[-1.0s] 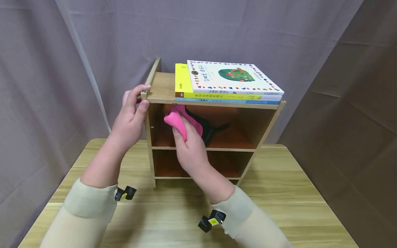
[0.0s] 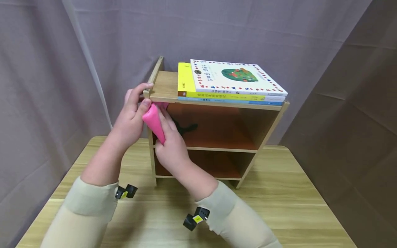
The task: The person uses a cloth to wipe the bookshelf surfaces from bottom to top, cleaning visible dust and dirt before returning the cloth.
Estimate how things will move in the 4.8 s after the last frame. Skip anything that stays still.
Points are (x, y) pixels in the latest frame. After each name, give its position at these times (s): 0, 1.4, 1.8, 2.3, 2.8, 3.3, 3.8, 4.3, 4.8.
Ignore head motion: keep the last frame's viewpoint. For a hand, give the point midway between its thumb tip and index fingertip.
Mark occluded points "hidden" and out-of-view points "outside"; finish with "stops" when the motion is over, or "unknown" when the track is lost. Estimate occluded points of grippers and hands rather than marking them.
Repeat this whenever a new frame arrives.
pink cloth with black trim: (154, 121) (159, 130) (159, 130) (164, 128) (160, 134) (162, 138) (172, 143) (191, 142) (220, 137)
right hand: (165, 122) (170, 137) (172, 136) (180, 133) (170, 144) (170, 146) (181, 147) (199, 145) (229, 140)

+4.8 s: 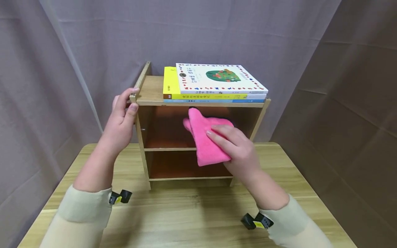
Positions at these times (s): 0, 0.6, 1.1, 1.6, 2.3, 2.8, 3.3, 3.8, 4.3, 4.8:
pink cloth with black trim: (207, 136) (266, 118) (310, 108) (296, 111) (280, 114) (265, 107) (261, 114) (254, 128) (249, 143) (248, 143)
left hand: (145, 96) (145, 97) (145, 97) (146, 97) (146, 96) (145, 97) (145, 97) (145, 97) (145, 96) (147, 128)
right hand: (215, 139) (280, 119) (329, 108) unknown

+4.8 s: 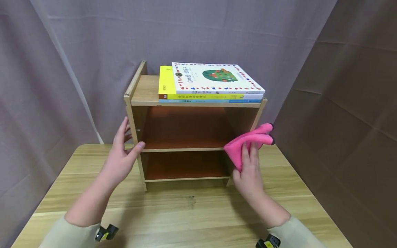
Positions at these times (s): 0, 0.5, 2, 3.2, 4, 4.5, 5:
pink cloth with black trim: (245, 143) (245, 142) (260, 142) (268, 117) (242, 117) (231, 116) (221, 115)
left hand: (142, 128) (150, 151) (147, 155) stops
right hand: (248, 154) (248, 154) (272, 136) (272, 112) (228, 120) (216, 123) (204, 125)

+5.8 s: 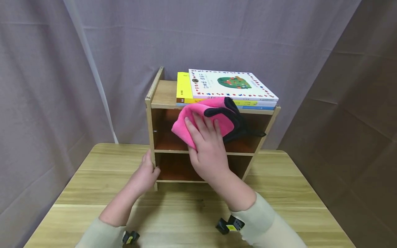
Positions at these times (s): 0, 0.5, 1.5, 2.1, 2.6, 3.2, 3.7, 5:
pink cloth with black trim: (205, 119) (181, 116) (159, 116) (162, 126) (165, 137) (169, 143) (167, 144) (168, 148)
left hand: (163, 155) (163, 155) (164, 155) (163, 155) (168, 159) (173, 153) (171, 150) (164, 155)
right hand: (193, 131) (171, 131) (153, 131) (156, 141) (161, 155) (168, 163) (170, 158) (174, 151)

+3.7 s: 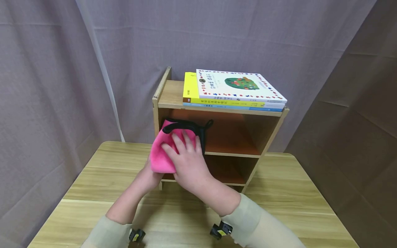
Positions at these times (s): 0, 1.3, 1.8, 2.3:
pink cloth with black trim: (173, 143) (173, 147) (162, 144) (156, 106)
left hand: (176, 150) (170, 154) (176, 157) (168, 155)
right hand: (175, 157) (179, 150) (171, 148) (165, 120)

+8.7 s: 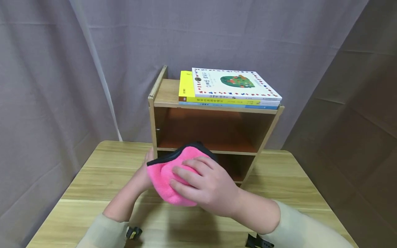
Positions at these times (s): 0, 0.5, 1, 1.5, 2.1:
pink cloth with black trim: (176, 173) (204, 185) (225, 195) (230, 200) (231, 202)
right hand: (179, 185) (209, 191) (232, 196) (243, 198) (239, 203)

